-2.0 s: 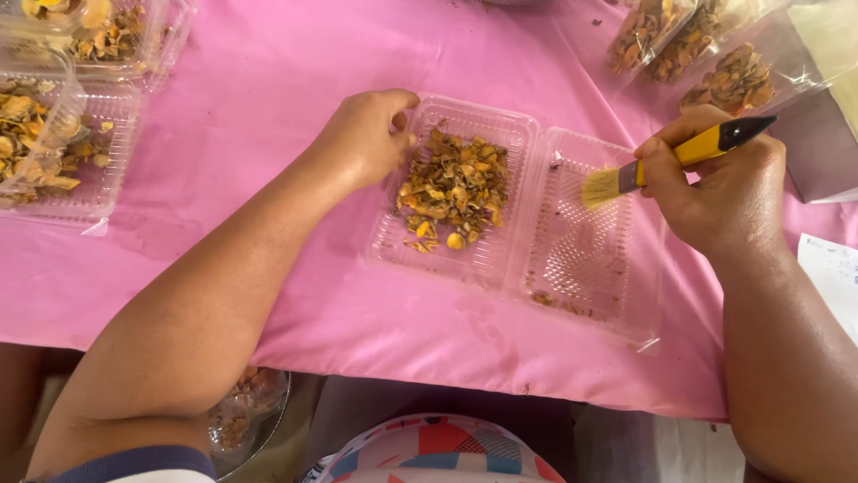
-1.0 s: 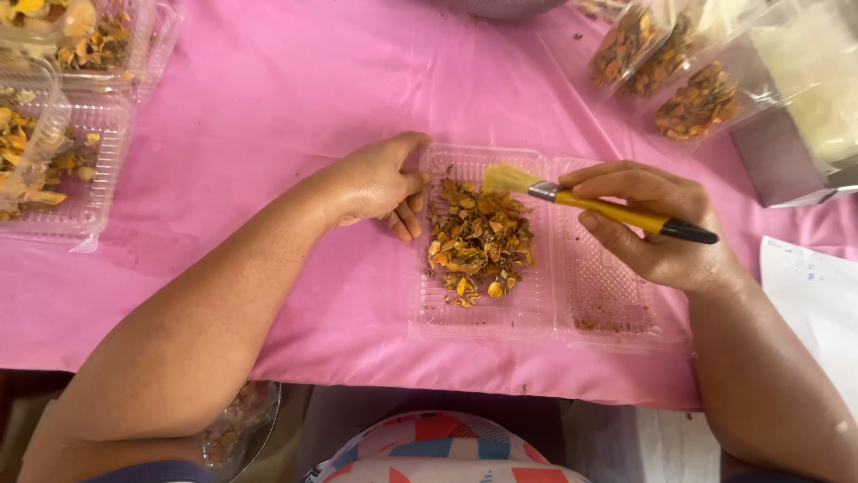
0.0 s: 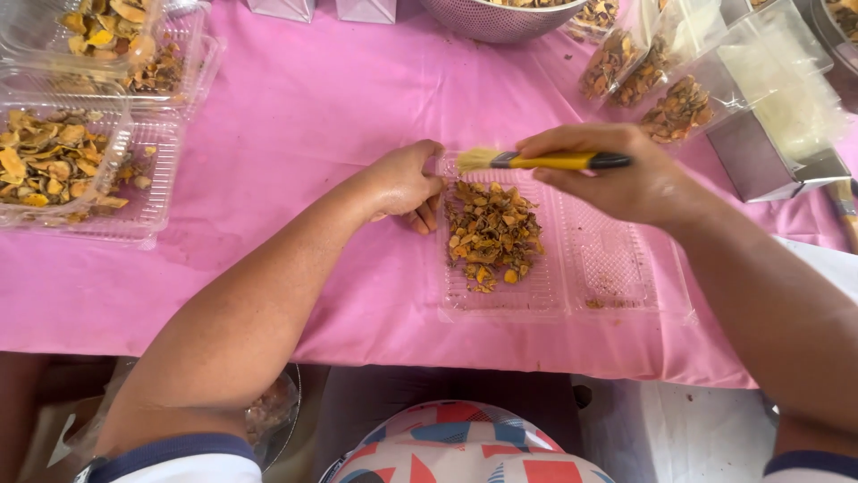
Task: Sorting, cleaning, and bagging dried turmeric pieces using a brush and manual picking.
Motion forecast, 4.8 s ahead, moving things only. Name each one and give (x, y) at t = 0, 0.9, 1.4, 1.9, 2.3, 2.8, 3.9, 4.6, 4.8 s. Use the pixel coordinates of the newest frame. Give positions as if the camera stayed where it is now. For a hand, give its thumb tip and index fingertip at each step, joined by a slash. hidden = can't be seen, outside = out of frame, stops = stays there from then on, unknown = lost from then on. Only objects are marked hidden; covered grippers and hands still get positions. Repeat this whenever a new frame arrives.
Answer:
yellow-handled brush with black tip: (543, 160) (662, 223) (629, 248) stops
clear plastic clamshell container: (556, 235) (555, 221) (560, 216) (563, 228) stops
small clear plastic bag: hidden hidden (800, 65) outside outside (613, 36) (591, 92) (591, 97) (590, 121)
left hand: (445, 181)/(442, 152) (440, 173)/(449, 145) (442, 170)/(444, 139) (442, 138)/(445, 87) (668, 141)/(651, 32) (586, 88)/(611, 89) (573, 187)/outside (548, 154)/(552, 0) (537, 126)/(547, 85)
right hand: (539, 181)/(523, 160) (659, 235)/(639, 215) (818, 157)/(809, 135) outside outside (650, 99)/(676, 67) (621, 64)/(646, 99) (627, 77)/(645, 76) (632, 80)/(650, 67)

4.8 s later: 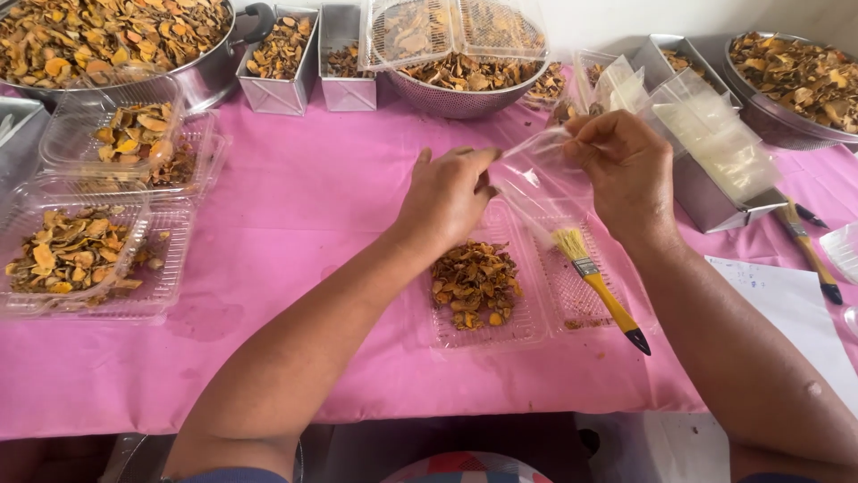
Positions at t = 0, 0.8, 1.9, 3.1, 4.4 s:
small clear plastic bag: (539, 185) (520, 195) (488, 202) (496, 200) (461, 208)
left hand: (497, 193)/(500, 160) (459, 180)/(465, 187) (499, 251)/(509, 119) (510, 253)/(494, 103) (442, 254)/(468, 136)
right hand: (565, 151)/(577, 142) (536, 205)/(521, 138) (556, 183)/(519, 151) (510, 226)/(508, 220) (528, 251)/(502, 239)

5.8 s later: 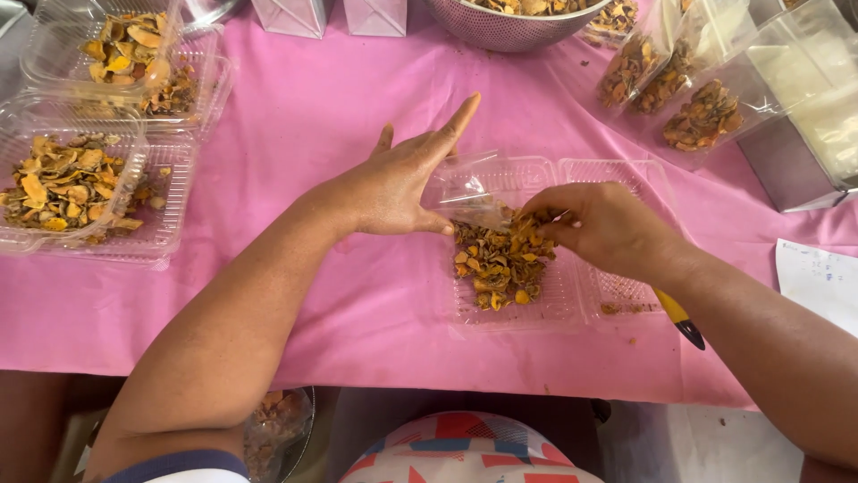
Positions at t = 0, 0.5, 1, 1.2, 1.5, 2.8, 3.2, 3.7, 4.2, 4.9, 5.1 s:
small clear plastic bag: (466, 193) (472, 217) (477, 199) (480, 197) (479, 194) (405, 71) (442, 126) (449, 167) (453, 183) stops
pinch of dried turmeric pieces: (536, 225) (542, 200) (523, 172) (531, 161) (520, 177) hidden hidden hidden hidden hidden hidden
left hand: (452, 238)/(473, 96) (488, 244)/(485, 109) (481, 230)/(486, 103) (484, 234)/(489, 100) (492, 228)/(485, 96) (436, 132)/outside (443, 194)/(405, 15) (469, 228)/(438, 41) (479, 233)/(449, 63) (476, 239)/(481, 107) (475, 242)/(485, 123)
right hand: (543, 230)/(521, 216) (535, 209)/(519, 197) (519, 181)/(505, 160) (535, 175)/(520, 152) (534, 176)/(514, 154) (464, 240)/(427, 226) (408, 267)/(396, 270) (533, 141)/(523, 136) (476, 152)/(472, 160) (556, 154)/(547, 135) (515, 265)/(493, 199)

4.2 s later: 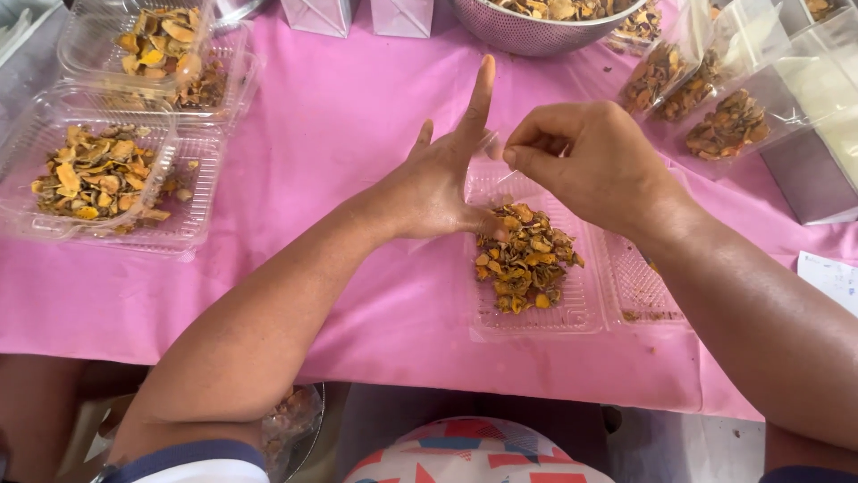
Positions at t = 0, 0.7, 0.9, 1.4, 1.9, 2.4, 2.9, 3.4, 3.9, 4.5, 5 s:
small clear plastic bag: (483, 185) (473, 195) (475, 189) (487, 190) (478, 192) (481, 198) (481, 203) (477, 169) (468, 177) (473, 190) (481, 202)
pinch of dried turmeric pieces: hidden hidden hidden (528, 248) (582, 206) (557, 172) (526, 155) (465, 182) hidden hidden hidden
pinch of dried turmeric pieces: hidden hidden hidden hidden hidden hidden hidden hidden (505, 237) (562, 197) (522, 167)
left hand: (505, 236)/(485, 66) (500, 242)/(512, 110) (500, 245)/(515, 126) (505, 245)/(517, 127) (496, 244)/(511, 122) (502, 251)/(518, 121) (505, 250)/(518, 121) (502, 210)/(491, 68) (491, 234)/(495, 84) (484, 231)/(503, 115) (501, 241)/(513, 118)
right hand: (508, 155)/(504, 162) (589, 159)/(580, 141) (539, 270)/(517, 203) (531, 255)/(516, 243) (593, 230)/(557, 201) (565, 190)/(533, 167) (524, 180)/(514, 152) (563, 160)/(553, 153) (510, 253)/(486, 226) (566, 212)/(542, 192) (519, 180)/(504, 156)

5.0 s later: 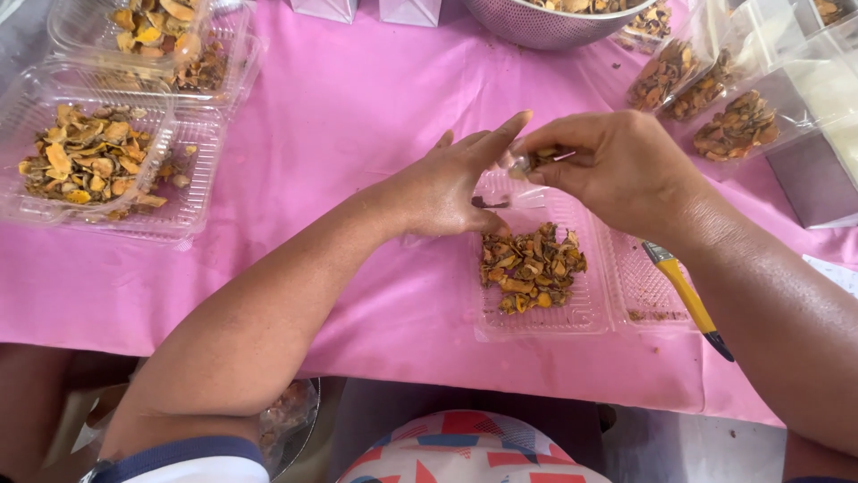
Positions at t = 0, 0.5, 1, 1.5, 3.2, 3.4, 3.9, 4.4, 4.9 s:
small clear plastic bag: (488, 196) (490, 178) (472, 152) (485, 173) (488, 174) (493, 183) (489, 178) (483, 187) (479, 191)
pinch of dried turmeric pieces: (534, 161) (509, 184) hidden hidden hidden hidden hidden hidden hidden
left hand: (507, 237)/(523, 110) (525, 216)/(523, 74) (512, 179)/(465, 20) (517, 220)/(501, 58) (521, 206)/(487, 53) (515, 205)/(483, 50) (524, 216)/(488, 51) (514, 232)/(490, 51) (497, 232)/(512, 103)
right hand: (530, 174)/(515, 148) (586, 98)/(571, 95) (552, 281)/(514, 252) (551, 250)/(519, 242) unknown

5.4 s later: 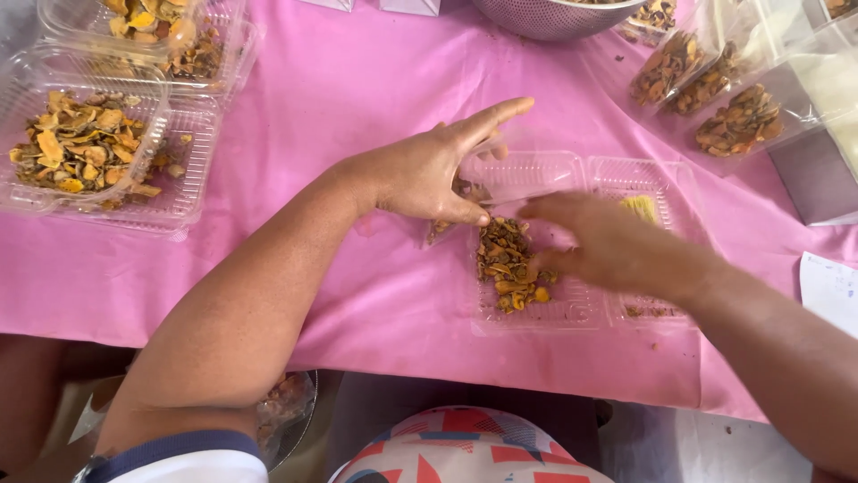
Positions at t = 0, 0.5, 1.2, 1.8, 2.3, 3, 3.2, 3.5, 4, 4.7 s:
small clear plastic bag: (480, 185) (483, 191) (486, 192) (483, 193) (488, 188) (478, 167) (472, 184) (479, 194) (469, 205) (472, 202)
pinch of dried turmeric pieces: hidden (511, 254) (569, 172) (531, 166) hidden hidden hidden hidden hidden hidden
left hand: (482, 225)/(528, 102) (483, 230)/(518, 73) (485, 234)/(513, 79) (492, 226)/(520, 71) (497, 224)/(518, 71) (505, 213)/(481, 23) (491, 213)/(479, 35) (466, 183)/(511, 121) (478, 170)/(485, 160) (468, 155)/(466, 149)
right hand: (525, 257)/(518, 215) (526, 257)/(502, 253) (562, 190)/(549, 165) (541, 154)/(524, 145) (553, 143)/(543, 134) (516, 157)/(498, 126) (520, 161)/(518, 161) (539, 161)/(529, 169) (520, 189)/(517, 204) (499, 255)/(484, 230)

